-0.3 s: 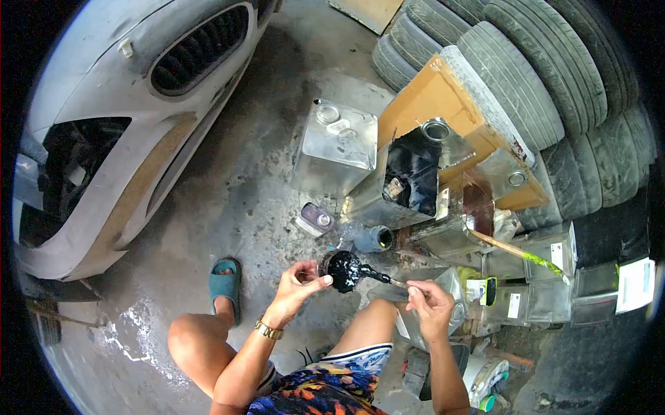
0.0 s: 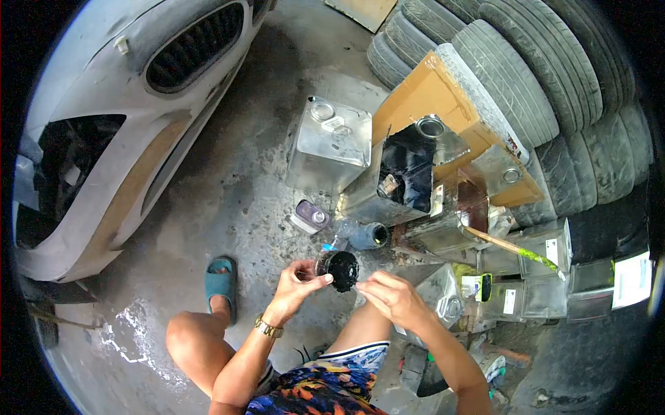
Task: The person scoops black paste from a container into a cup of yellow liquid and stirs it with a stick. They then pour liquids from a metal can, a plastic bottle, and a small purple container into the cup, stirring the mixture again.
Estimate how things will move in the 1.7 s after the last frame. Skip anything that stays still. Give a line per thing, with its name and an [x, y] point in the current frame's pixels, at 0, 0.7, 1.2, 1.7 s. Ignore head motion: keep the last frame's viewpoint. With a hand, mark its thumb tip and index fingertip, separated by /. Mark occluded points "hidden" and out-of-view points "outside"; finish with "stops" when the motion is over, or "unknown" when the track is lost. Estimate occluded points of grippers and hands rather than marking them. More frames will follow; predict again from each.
small cup of black mixture: [338, 270] [314, 257] [288, 256] [270, 264]
wooden stirring stick with black tip: [353, 284] [325, 271] [297, 270] [281, 277]
left hand: [328, 276]/[317, 265] [304, 267]/[298, 264] [278, 269]/[274, 262] [260, 275]/[257, 268]
right hand: [370, 294]/[366, 286] [340, 293]/[330, 272] [336, 240]/[350, 225] [309, 227]/[324, 213]

